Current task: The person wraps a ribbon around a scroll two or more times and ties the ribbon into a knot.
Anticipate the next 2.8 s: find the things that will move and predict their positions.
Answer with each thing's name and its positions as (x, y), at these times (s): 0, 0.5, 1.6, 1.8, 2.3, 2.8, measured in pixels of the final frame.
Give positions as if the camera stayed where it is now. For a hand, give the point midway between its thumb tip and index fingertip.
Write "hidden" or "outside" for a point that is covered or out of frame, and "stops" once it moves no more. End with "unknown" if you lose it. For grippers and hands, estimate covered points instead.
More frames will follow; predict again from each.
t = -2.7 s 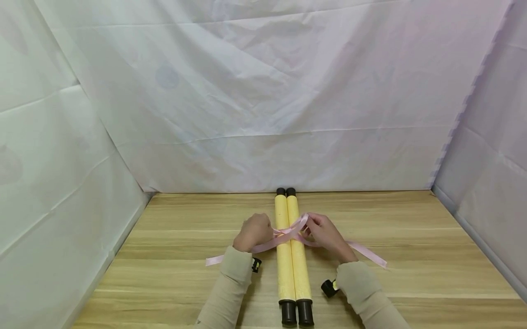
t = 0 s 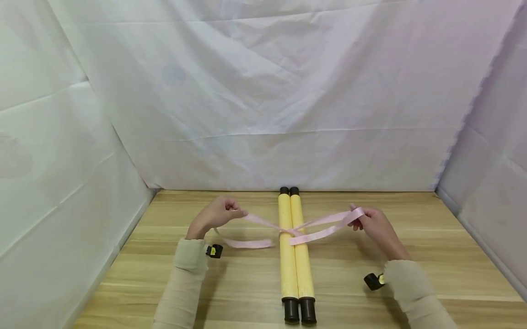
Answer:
left hand: (240, 217) (237, 223) (234, 233) (233, 234) (237, 236) (269, 230)
right hand: (352, 217) (372, 224) (377, 245) (376, 245) (373, 241) (335, 226)

